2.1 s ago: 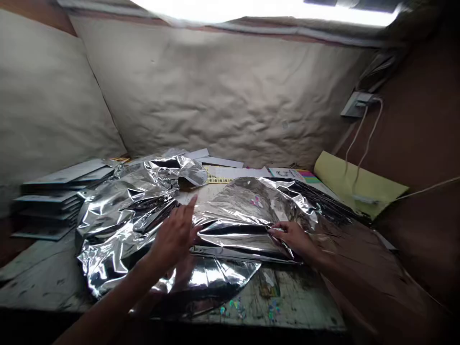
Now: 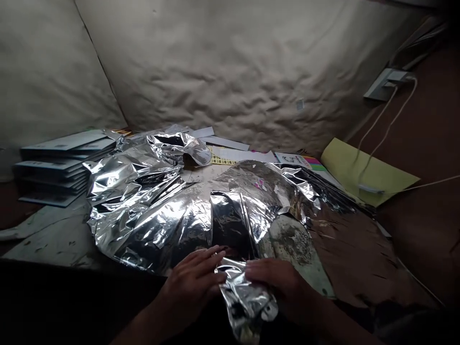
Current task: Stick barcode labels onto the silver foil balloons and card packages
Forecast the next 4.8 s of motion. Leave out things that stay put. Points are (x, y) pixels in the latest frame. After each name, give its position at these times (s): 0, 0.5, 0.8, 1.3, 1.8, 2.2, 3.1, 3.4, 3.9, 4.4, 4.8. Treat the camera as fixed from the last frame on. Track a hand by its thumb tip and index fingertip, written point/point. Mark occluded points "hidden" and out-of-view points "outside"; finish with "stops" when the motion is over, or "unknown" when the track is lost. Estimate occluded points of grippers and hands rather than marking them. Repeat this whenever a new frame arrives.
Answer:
small folded silver foil balloon: (239, 273) (232, 232) (233, 230) (241, 255) (243, 252) (249, 260) (247, 234) (242, 237) (238, 268) (243, 274) (231, 260)
left hand: (218, 284)/(228, 275) (221, 246)/(212, 264) (218, 238)/(215, 222) (222, 276)/(227, 245) (224, 270)/(230, 241) (231, 278)/(240, 250) (241, 251)/(241, 220) (245, 257)/(240, 218) (240, 306)/(243, 245) (238, 233)/(244, 226) (236, 233)/(241, 217)
right hand: (260, 293)/(244, 275) (245, 244)/(249, 220) (246, 239)/(254, 216) (263, 288)/(270, 242) (262, 285)/(262, 242) (264, 278)/(251, 255) (262, 222)/(263, 208) (243, 251)/(242, 219) (253, 291)/(242, 257) (268, 284)/(255, 282) (253, 256)/(257, 229)

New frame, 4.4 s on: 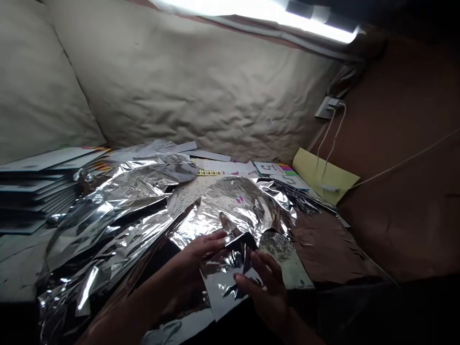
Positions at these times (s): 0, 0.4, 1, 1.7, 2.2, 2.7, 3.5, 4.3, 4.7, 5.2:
small folded silver foil balloon: (229, 276) (218, 265) (219, 261) (223, 259) (219, 261) (226, 236) (231, 230) (220, 244) stops
card package with rainbow header: (273, 170) (273, 170) (273, 170) (273, 170) (273, 170) (273, 170) (278, 166) (207, 186) (219, 189) (211, 196)
right hand: (252, 282)/(239, 280) (238, 259)/(241, 233) (243, 249)/(244, 245) (233, 240)/(232, 237) (232, 258)/(222, 240) (254, 196)/(250, 191) (263, 157)/(263, 154) (241, 176)/(238, 175) (235, 187)/(230, 185) (226, 203)/(221, 194)

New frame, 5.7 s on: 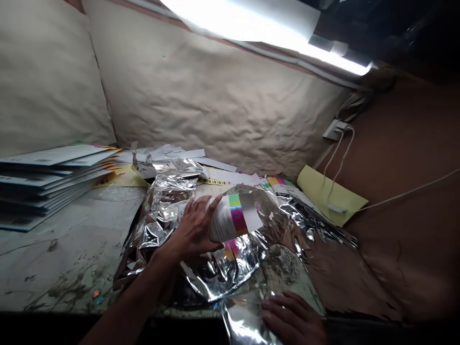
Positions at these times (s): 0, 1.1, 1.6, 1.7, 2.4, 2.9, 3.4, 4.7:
small folded silver foil balloon: (248, 320) (265, 230) (256, 208) (254, 207) hidden hidden hidden hidden
card package with rainbow header: (229, 218) (225, 234) (221, 219) (218, 219) (236, 202) (222, 218) (218, 216) (222, 225)
left hand: (220, 244)/(221, 196) (222, 266)/(232, 208) (223, 246)/(225, 198) (225, 242)/(227, 198) (240, 235)/(209, 185) (223, 195)/(224, 186) (204, 189)/(214, 190) (224, 198)/(224, 203)
right hand: (285, 325)/(268, 309) (285, 229)/(271, 223) (276, 220)/(268, 201) (271, 215)/(263, 202) (252, 200)/(280, 175) (240, 198)/(229, 190) (233, 201)/(224, 192) (236, 200)/(233, 192)

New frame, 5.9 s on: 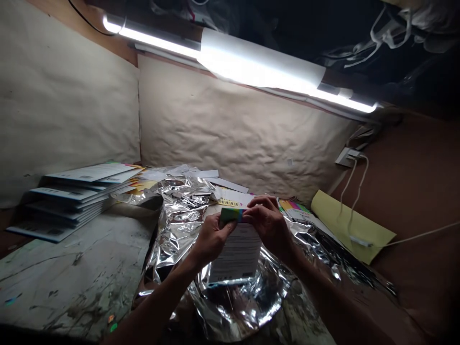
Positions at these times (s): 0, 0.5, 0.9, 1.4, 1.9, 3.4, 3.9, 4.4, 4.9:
card package with rainbow header: (236, 246) (235, 251) (237, 245) (242, 198) (103, 173) (141, 215) stops
large silver foil balloon: (203, 278) (203, 278) (203, 278) (203, 278) (203, 278) (217, 282) (204, 285) (186, 279) (223, 257)
left hand: (242, 221)/(245, 217) (238, 218)/(237, 213) (237, 216)/(239, 215) (231, 193)/(222, 163) (114, 151)/(101, 164) (169, 282)/(157, 300) (146, 320)/(153, 309) (140, 313)/(142, 308) (92, 238)/(83, 242)
right hand: (246, 214)/(245, 216) (272, 186)/(274, 177) (258, 220)/(254, 226) (291, 213)/(285, 215) (277, 219)/(287, 214) (212, 201)/(219, 201) (211, 197)/(213, 192) (193, 165)/(196, 166) (301, 194)/(301, 195)

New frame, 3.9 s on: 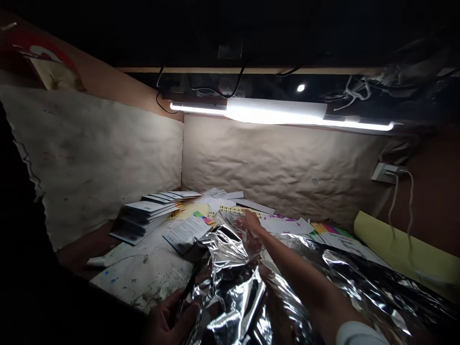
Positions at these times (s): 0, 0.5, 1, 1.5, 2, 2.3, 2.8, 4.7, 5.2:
large silver foil balloon: (237, 283) (228, 272) (249, 243) (245, 280) (238, 280) (244, 307) (243, 303) hidden (253, 274)
left hand: (199, 298)/(199, 298) (190, 300)/(189, 302) (165, 237)/(158, 240) (157, 258)/(156, 258) (161, 289)/(175, 283) (152, 316)/(172, 307) (193, 336)/(205, 292) unknown
right hand: (238, 216)/(240, 211) (223, 187)/(225, 189) (318, 210)/(319, 211) (293, 251)/(287, 241) (267, 222)/(268, 217) (305, 265)/(302, 252) (270, 237)/(271, 225) unknown

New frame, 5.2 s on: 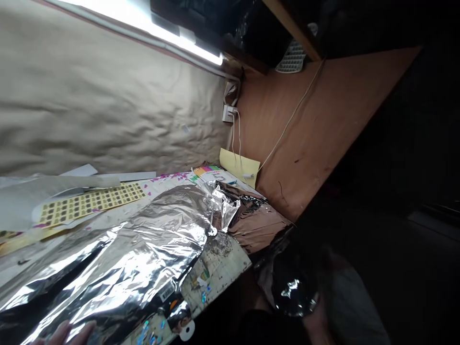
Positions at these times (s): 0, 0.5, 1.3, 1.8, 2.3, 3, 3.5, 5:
large silver foil balloon: (144, 254) (115, 279) (125, 273) (130, 269) (123, 270) (113, 273) (133, 259) (146, 254)
right hand: (296, 272)/(287, 260) (241, 189)/(240, 181) (177, 213)/(174, 200) (187, 233)/(182, 218) (215, 186)/(212, 187) (225, 191)/(227, 189) (201, 233)/(193, 221) outside

